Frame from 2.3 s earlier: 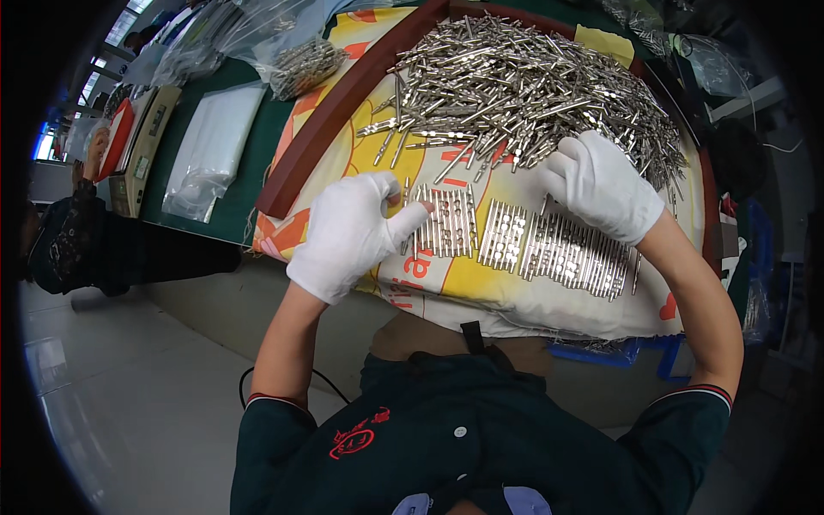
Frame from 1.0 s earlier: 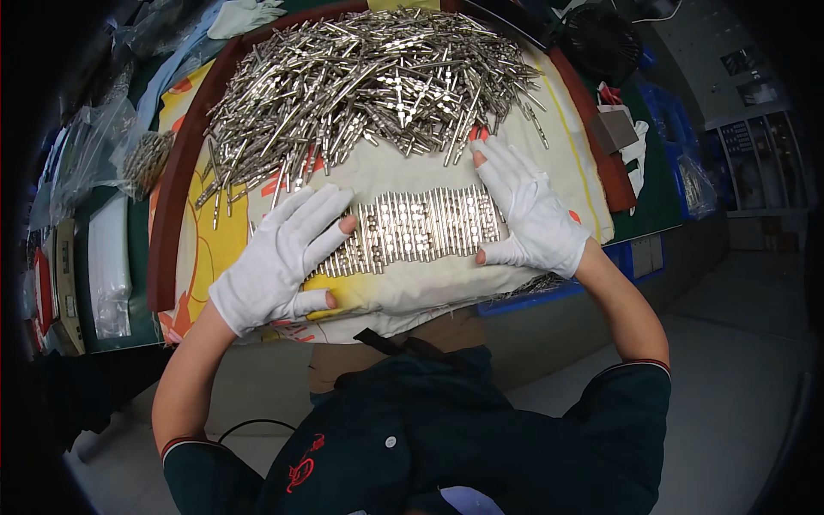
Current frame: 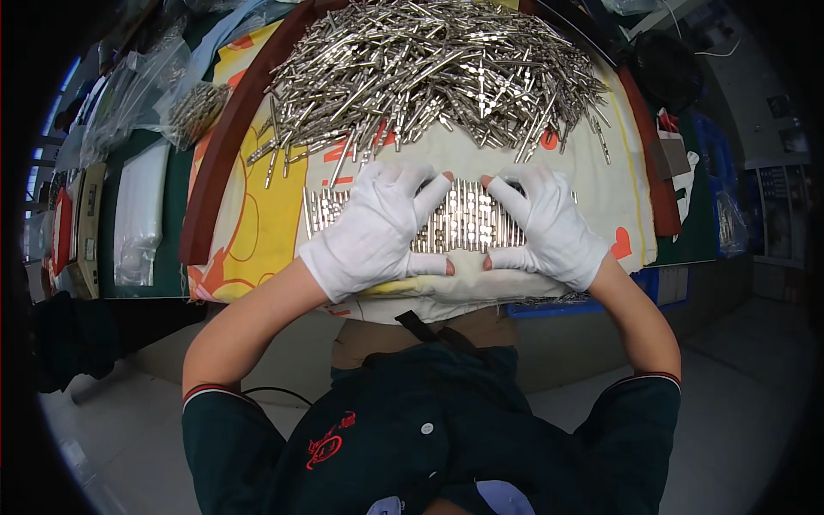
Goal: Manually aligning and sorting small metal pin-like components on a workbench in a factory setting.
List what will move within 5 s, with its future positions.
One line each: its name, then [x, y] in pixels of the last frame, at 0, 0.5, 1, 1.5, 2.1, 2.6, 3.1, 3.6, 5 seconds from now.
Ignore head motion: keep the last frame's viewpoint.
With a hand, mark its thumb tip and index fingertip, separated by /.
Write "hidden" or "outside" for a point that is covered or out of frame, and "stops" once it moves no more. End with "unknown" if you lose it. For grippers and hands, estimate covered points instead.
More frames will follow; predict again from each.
row of aligned metal pins: [451, 216] [436, 219] [415, 215] [428, 219] [440, 226] stops
left hand: [448, 271]/[444, 173] [404, 316]/[430, 214] [365, 279]/[342, 176] [379, 273]/[363, 178] [253, 241]/[244, 219] [251, 239]/[241, 222] [248, 240]/[239, 222] [248, 239]/[241, 221] [254, 239]/[246, 218]
right hand: [486, 265]/[491, 172] [483, 288]/[473, 189] [422, 247]/[404, 177] [380, 231]/[374, 178] [587, 252]/[595, 240] [570, 263]/[581, 239] [565, 263]/[556, 249] [550, 259]/[562, 243] [518, 263]/[524, 251]

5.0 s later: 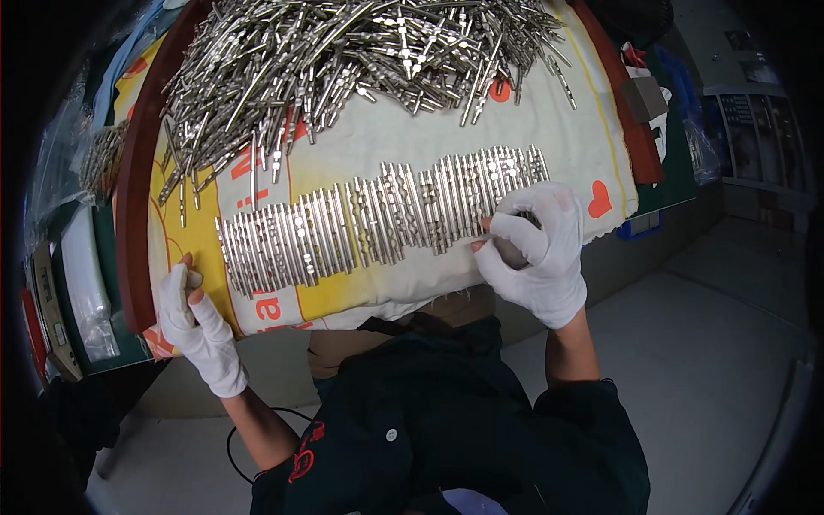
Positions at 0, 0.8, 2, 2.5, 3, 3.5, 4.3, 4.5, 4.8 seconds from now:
row of aligned metal pins: [384, 215] [386, 214] [382, 218] [380, 217] [379, 216] [376, 212] [370, 214] stops
left hand: [191, 285]/[178, 262] [196, 285]/[181, 259] [203, 282]/[188, 261] [205, 282]/[189, 264] [206, 282]/[189, 262] [209, 281]/[191, 256] [220, 280]/[197, 258] stops
right hand: [485, 240]/[491, 230] [470, 248]/[464, 236] [436, 244]/[442, 243] [435, 239]/[422, 233] [413, 255]/[412, 245] [417, 252]/[385, 248] [382, 256]/[377, 249] [385, 259]/[355, 254] [371, 271]/[353, 262]

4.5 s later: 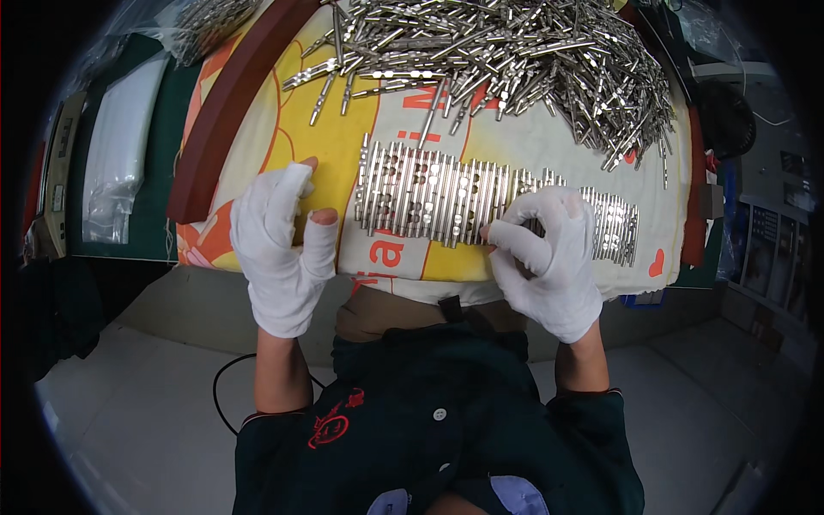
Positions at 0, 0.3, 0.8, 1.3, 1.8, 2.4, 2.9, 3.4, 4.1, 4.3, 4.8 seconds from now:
row of aligned metal pins: [502, 202] [500, 200] [492, 199] [486, 197] [480, 198] [476, 197] [469, 197] [465, 194] [480, 203] stops
left hand: [333, 202]/[306, 167] [333, 202]/[308, 166] [340, 204]/[310, 165] [345, 206]/[313, 165] [349, 209]/[316, 162] [354, 209]/[315, 164] [356, 208]/[314, 164] [353, 210]/[312, 166] [337, 223]/[350, 176] [336, 225]/[365, 180] [341, 221]/[367, 183]
right hand: [504, 250]/[494, 236] [489, 255]/[487, 242] [477, 242]/[474, 233] [459, 251]/[459, 241] [452, 238]/[445, 227] [425, 239]/[438, 236] [421, 237]/[412, 225] [394, 236]/[413, 233] [434, 186]/[428, 177] [468, 139]/[476, 131] [441, 126]/[451, 125]

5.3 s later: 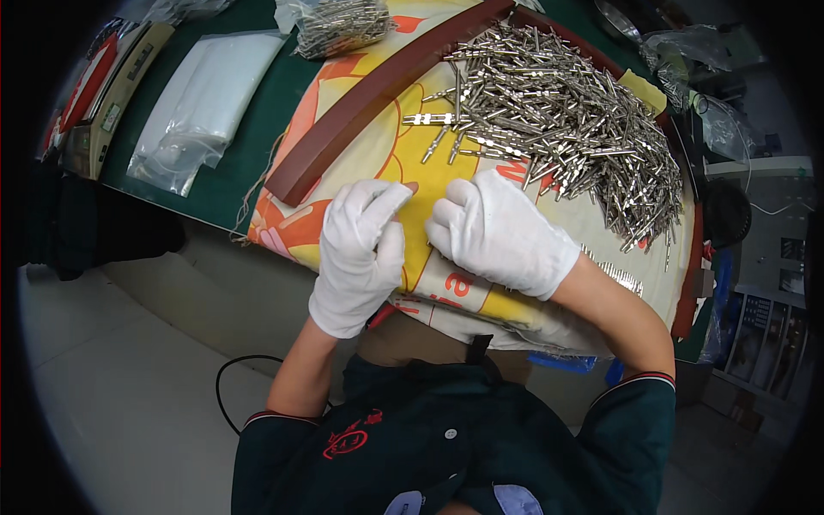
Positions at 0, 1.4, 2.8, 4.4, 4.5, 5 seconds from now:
row of aligned metal pins: [541, 261] [563, 274] [574, 278] [570, 279] [566, 279] [574, 280]
left hand: [387, 226]/[407, 193] [521, 345]/[588, 281] [480, 337]/[545, 272] [495, 299]/[527, 199] [494, 307]/[527, 204] [525, 320]/[553, 228]
right hand: [454, 243]/[456, 235] [632, 321]/[649, 302] [662, 332]/[655, 319] stops

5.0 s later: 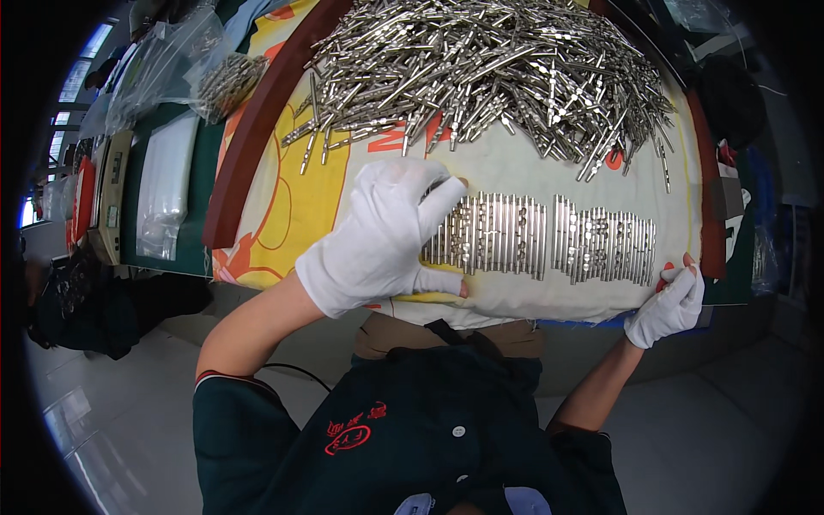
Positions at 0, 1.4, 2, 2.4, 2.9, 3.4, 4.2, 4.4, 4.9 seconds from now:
row of aligned metal pins: [515, 234] [516, 227] [512, 222] [511, 231] [495, 230] stops
left hand: [463, 296]/[460, 181] [569, 292]/[570, 197] [586, 282]/[586, 203] [576, 291]/[591, 222] [352, 245]/[335, 210] [389, 267]/[368, 208] [365, 261]/[352, 219] stops
right hand: [687, 269]/[683, 255] [674, 263]/[670, 250] [667, 262]/[663, 251] [669, 260]/[666, 249] [687, 264]/[685, 251] stops

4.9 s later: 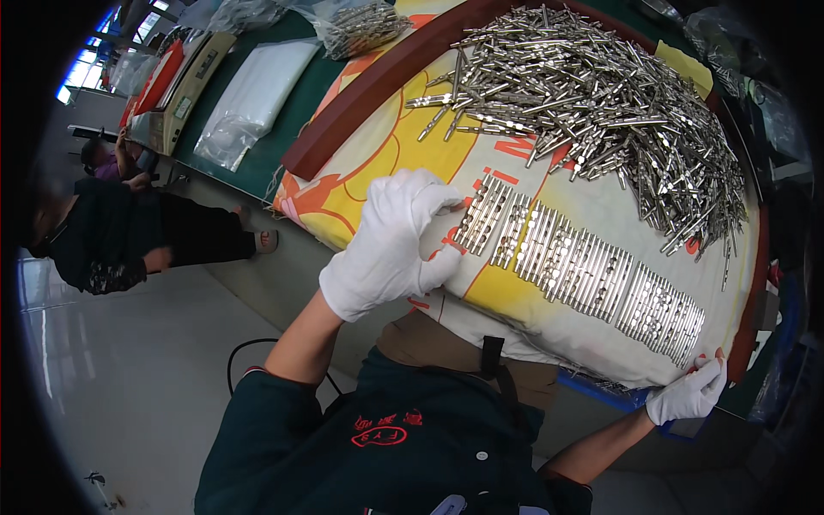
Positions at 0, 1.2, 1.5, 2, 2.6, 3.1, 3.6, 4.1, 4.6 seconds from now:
left hand: [445, 253]/[452, 204] [473, 269]/[458, 197] [449, 256]/[447, 202] [435, 250]/[442, 202] [438, 255]/[445, 202] [433, 257]/[447, 205] [441, 255]/[450, 203] [465, 268]/[468, 198] [470, 282]/[496, 250]

